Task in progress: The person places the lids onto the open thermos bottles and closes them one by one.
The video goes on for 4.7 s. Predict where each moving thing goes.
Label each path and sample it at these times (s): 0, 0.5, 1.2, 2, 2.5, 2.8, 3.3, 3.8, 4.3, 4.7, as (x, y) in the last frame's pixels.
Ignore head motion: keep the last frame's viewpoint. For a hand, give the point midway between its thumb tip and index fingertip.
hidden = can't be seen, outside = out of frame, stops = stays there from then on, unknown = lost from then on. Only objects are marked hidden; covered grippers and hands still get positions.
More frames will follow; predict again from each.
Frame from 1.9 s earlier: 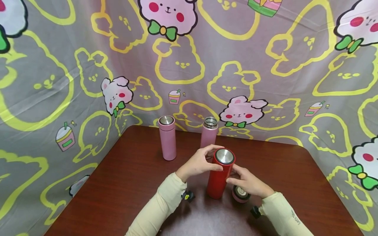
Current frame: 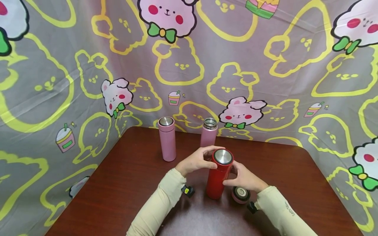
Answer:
red thermos bottle: (218, 179) (218, 180) (228, 163) (247, 151) (250, 149) stops
red lid with steel top: (223, 158) (222, 159) (236, 143) (254, 132) (256, 132) stops
left hand: (222, 157) (220, 157) (205, 165) (191, 169) (189, 170) (190, 171) (193, 164) (198, 146) (204, 138) (206, 135)
right hand: (220, 172) (219, 174) (231, 157) (249, 145) (253, 144) (253, 144) (255, 145) (252, 168) (240, 186) (236, 193)

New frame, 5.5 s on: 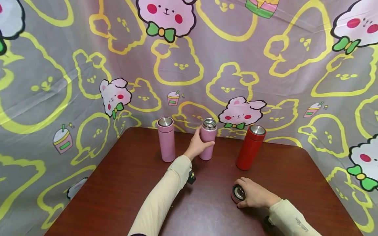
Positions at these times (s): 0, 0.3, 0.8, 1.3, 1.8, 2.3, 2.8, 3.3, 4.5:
pink thermos bottle: (207, 140) (208, 140) (208, 140) (211, 150) (208, 162) (209, 170) stops
pink lid with steel top: (238, 193) (237, 193) (237, 192) (238, 186) (238, 176) (239, 165) (241, 158) (240, 156) (239, 154)
left hand: (208, 134) (209, 132) (211, 134) (214, 142) (212, 154) (213, 165) (215, 167) (212, 168) (210, 168)
right hand: (236, 197) (235, 197) (235, 195) (234, 189) (235, 177) (237, 166) (237, 156) (237, 154) (239, 152)

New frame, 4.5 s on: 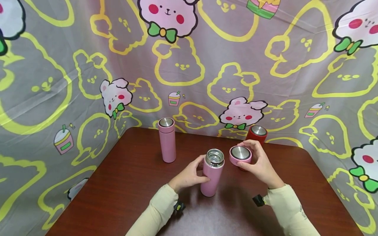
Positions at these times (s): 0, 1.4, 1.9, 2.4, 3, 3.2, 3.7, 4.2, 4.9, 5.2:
pink lid with steel top: (240, 155) (219, 152) (218, 152) (216, 153) stops
right hand: (240, 153) (219, 150) (218, 149) (217, 151) (216, 153) stops

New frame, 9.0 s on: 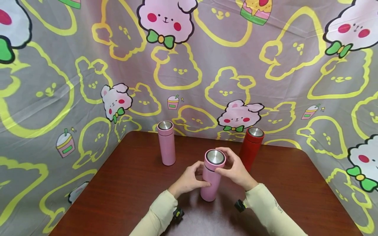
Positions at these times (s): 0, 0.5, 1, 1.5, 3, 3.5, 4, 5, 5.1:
right hand: (216, 159) (216, 160) (219, 150) (212, 153) (220, 154) (220, 155) (221, 157) (223, 155) (223, 154)

